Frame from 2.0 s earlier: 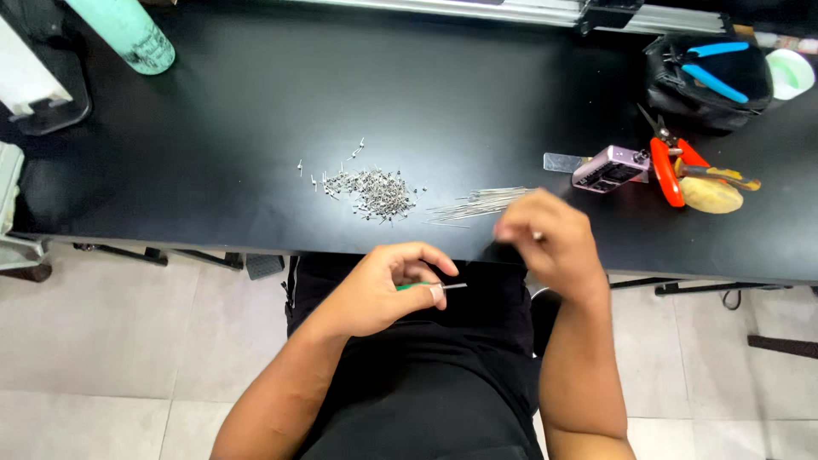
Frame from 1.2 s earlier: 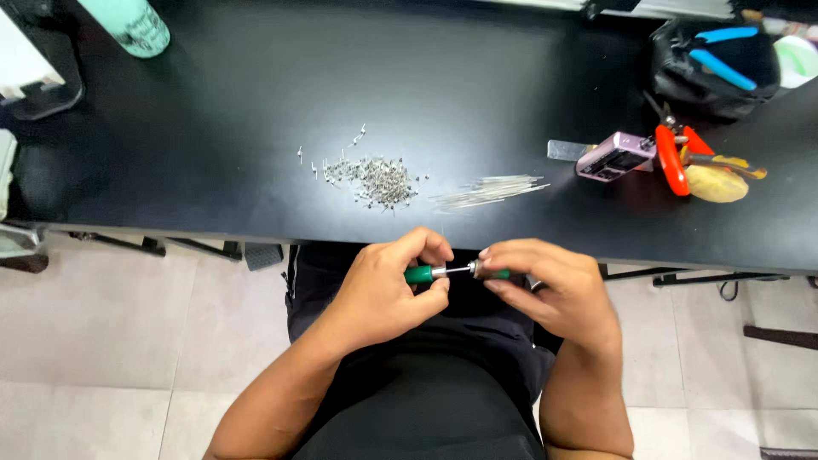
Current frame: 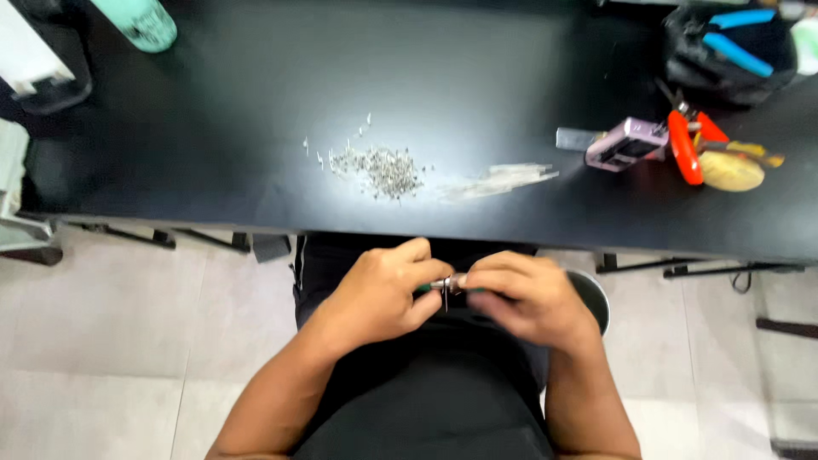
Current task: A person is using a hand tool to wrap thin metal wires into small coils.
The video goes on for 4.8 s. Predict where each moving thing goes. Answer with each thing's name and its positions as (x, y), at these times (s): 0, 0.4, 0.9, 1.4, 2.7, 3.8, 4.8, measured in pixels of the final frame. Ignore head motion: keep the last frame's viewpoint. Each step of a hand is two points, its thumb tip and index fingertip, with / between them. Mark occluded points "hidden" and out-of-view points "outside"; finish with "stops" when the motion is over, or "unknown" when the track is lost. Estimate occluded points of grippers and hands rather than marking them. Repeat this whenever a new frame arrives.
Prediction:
green-handled coiling rod: (432, 285) (432, 286) (434, 280) (341, 193) (439, 275) stops
green and metal winding cap: (465, 284) (465, 283) (469, 280) (516, 213) hidden (466, 279) (470, 277)
thin metal wire: (446, 294) (447, 293) (454, 279) hidden hidden hidden hidden
thin metal wire: hidden hidden hidden hidden (475, 269) (455, 298) (451, 277)
left hand: (435, 289)/(446, 281) (433, 287)/(448, 283) (437, 281)/(463, 250) (369, 187)/(353, 159) (455, 281)/(475, 259) (443, 290)/(452, 268) (433, 280)/(463, 255)
right hand: (471, 293)/(463, 281) (473, 294)/(464, 284) (472, 265)/(475, 292) (488, 211)/(486, 200) (487, 245)/(492, 249) (469, 287)/(471, 287) (480, 254)/(480, 290)

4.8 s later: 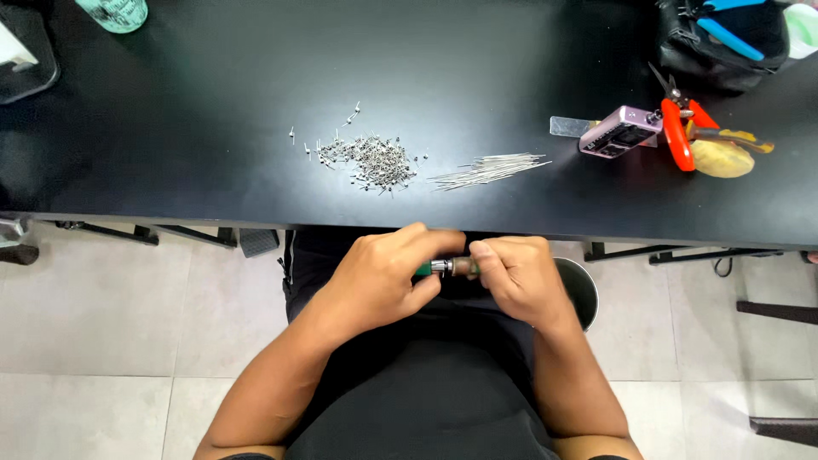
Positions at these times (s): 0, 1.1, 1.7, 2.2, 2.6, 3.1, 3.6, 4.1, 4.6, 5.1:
green-handled coiling rod: (429, 267) (347, 189) (429, 245) (440, 262) (429, 253) (430, 265) (428, 264) (432, 260) (435, 264) (327, 175)
green and metal winding cap: (467, 267) hidden hidden hidden (502, 238) (469, 264) (459, 261) (468, 259) (469, 265) (530, 181)
thin metal wire: hidden hidden hidden (472, 252) (451, 241) (458, 246) (445, 277) (451, 256) (455, 265) hidden
left hand: (429, 271)/(460, 245) (384, 180)/(363, 147) (452, 246)/(459, 224) (458, 268)/(478, 249) (443, 264)/(456, 235) (445, 274)/(455, 254) (430, 266)/(446, 261) (433, 260)/(462, 226) (434, 262)/(463, 230) (360, 167)/(332, 138)
right hand: (477, 243)/(477, 281) (515, 174)/(515, 162) (515, 156)/(513, 162) (485, 230)/(485, 235) (496, 250)/(491, 219) (477, 273)/(477, 282) (471, 267)/(463, 263) (478, 240)/(487, 277) (474, 244)/(479, 287) (513, 199)/(515, 165)

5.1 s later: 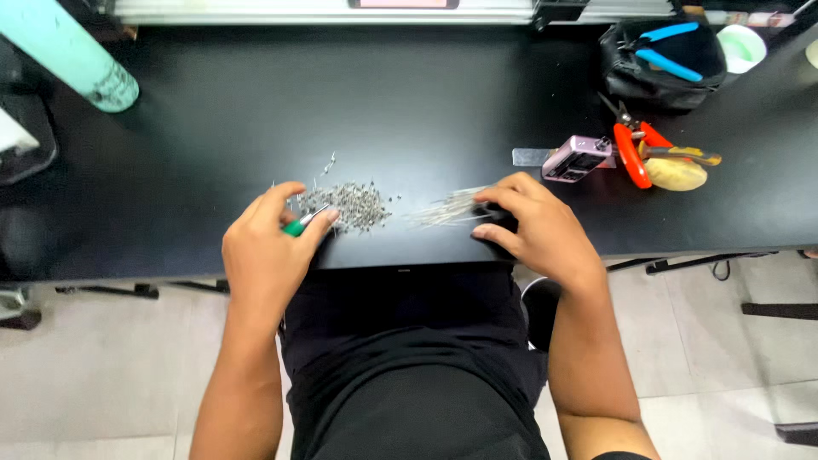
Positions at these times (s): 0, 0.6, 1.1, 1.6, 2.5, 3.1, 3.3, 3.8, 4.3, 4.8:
green-handled coiling rod: (300, 225) (407, 297) (406, 301) (399, 288) (403, 298) (403, 301) (405, 301) (349, 250) (336, 254) (414, 289)
green and metal winding cap: (492, 212) hidden hidden (455, 280) (438, 295) (435, 295) (439, 296) (510, 232) hidden hidden
thin metal wire: hidden (456, 258) (433, 293) (414, 264) (421, 281) (419, 301) (425, 297) hidden hidden hidden
left hand: (332, 215)/(303, 191) (426, 301)/(441, 280) (424, 307)/(440, 292) (414, 297)/(416, 271) (405, 299)/(427, 265) (405, 302)/(414, 299) (409, 302)/(430, 268) (374, 252)/(368, 205) (375, 242)/(369, 219) (434, 295)/(450, 270)
right hand: (479, 230)/(477, 199) (463, 241)/(464, 246) (447, 271)/(441, 267) (449, 290)/(447, 279) (445, 281)/(451, 302) (439, 301)/(433, 290) (445, 280)/(459, 310) (490, 235)/(483, 208) (471, 197)/(474, 200) (459, 253)/(457, 258)

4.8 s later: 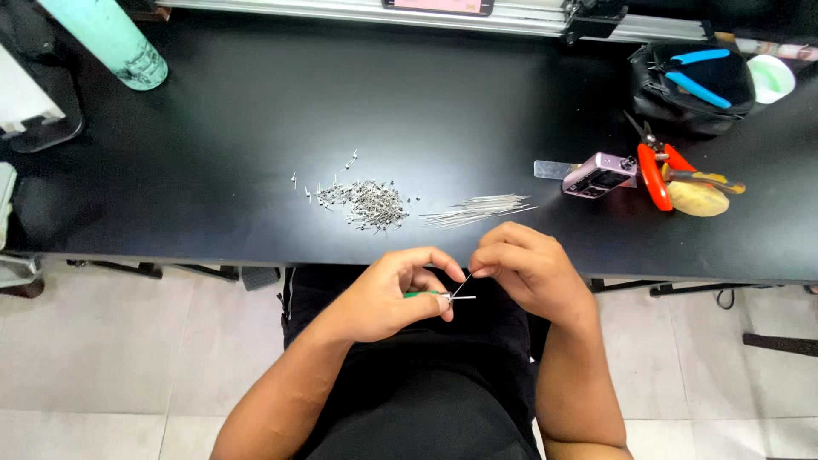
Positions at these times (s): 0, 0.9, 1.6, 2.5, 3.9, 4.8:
green-handled coiling rod: (428, 295) (417, 294) (423, 297) (417, 297) (421, 275) (418, 288)
green and metal winding cap: hidden (458, 290) (457, 293) (452, 294) hidden (490, 273)
thin metal wire: (463, 284) (441, 286) (437, 306) (438, 294) hidden hidden
left hand: (448, 303)/(465, 280) (435, 301)/(439, 279) (424, 296)/(434, 290) (420, 298)/(446, 267) (451, 281)/(458, 256) (435, 295)/(447, 272)
right hand: (475, 263)/(472, 268) (467, 297)/(461, 309) (456, 300)/(447, 290) (454, 284)/(453, 298) (502, 216)/(507, 222) (485, 285)/(477, 260)

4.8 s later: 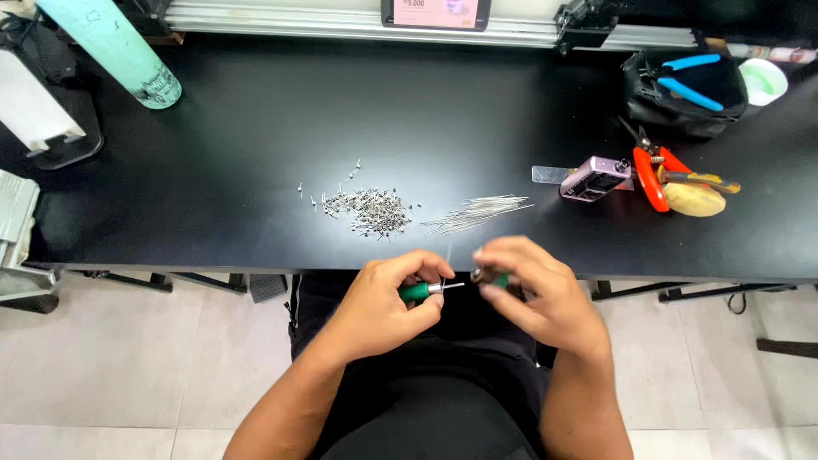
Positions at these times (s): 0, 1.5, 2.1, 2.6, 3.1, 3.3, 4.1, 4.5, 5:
green-handled coiling rod: (421, 291) (424, 296) (426, 288) (417, 272) (359, 237) (399, 264) (436, 294) (431, 298) (423, 282)
green and metal winding cap: (491, 276) (460, 291) (461, 287) (486, 257) hidden hidden hidden hidden (490, 270)
thin metal wire: (447, 259) (438, 301) (448, 287) (435, 271) hidden hidden hidden hidden hidden
thin metal wire: hidden hidden hidden hidden hidden hidden (465, 289) (460, 293) (442, 271)
left hand: (437, 298)/(449, 276) (426, 298)/(433, 296) (429, 293)/(453, 254) (430, 292)/(437, 220) (393, 233)/(383, 204) (424, 264)/(427, 237) (447, 297)/(465, 279) (451, 306)/(467, 293) (442, 288)/(445, 267)
right hand: (486, 288)/(477, 263) (458, 307)/(453, 288) (463, 272)/(476, 301) (485, 265)/(473, 250) (493, 212)/(495, 209) (494, 205)/(494, 205) (470, 276)/(473, 281) (467, 278)/(470, 283) (484, 282)/(476, 254)

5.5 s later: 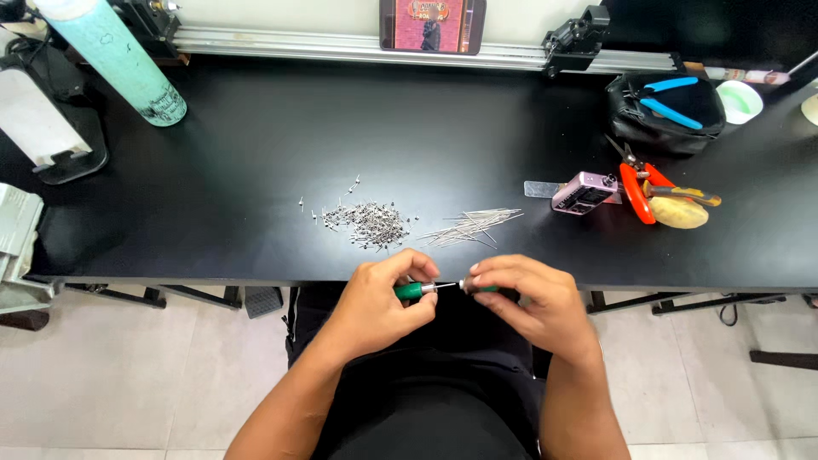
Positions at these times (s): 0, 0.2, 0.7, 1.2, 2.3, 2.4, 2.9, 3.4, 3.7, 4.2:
green-handled coiling rod: (415, 290) (419, 294) (428, 310) (428, 312) (411, 296) (383, 264) (384, 283) (417, 301) (420, 298) (427, 311)
green and metal winding cap: (478, 286) (473, 289) (462, 309) (458, 310) (498, 276) (528, 249) hidden hidden hidden hidden
thin metal wire: (435, 281) (438, 284) (445, 298) (444, 309) hidden hidden hidden hidden hidden hidden
left hand: (433, 297)/(433, 278) (438, 300)/(438, 280) (441, 320)/(439, 293) (429, 310)/(450, 287) (425, 311)/(433, 246) (402, 270)/(398, 217) (414, 285)/(418, 258) (439, 301)/(446, 287) (443, 301)/(452, 287) (445, 317)/(461, 303)
right hand: (475, 293)/(472, 286) (470, 295)/(468, 287) (470, 286)/(472, 330) (465, 291)/(464, 327) (486, 288)/(482, 263) (510, 252)/(502, 224) (490, 216)/(490, 218) (487, 228)/(491, 224) (490, 220)/(490, 224) (461, 286)/(464, 290)

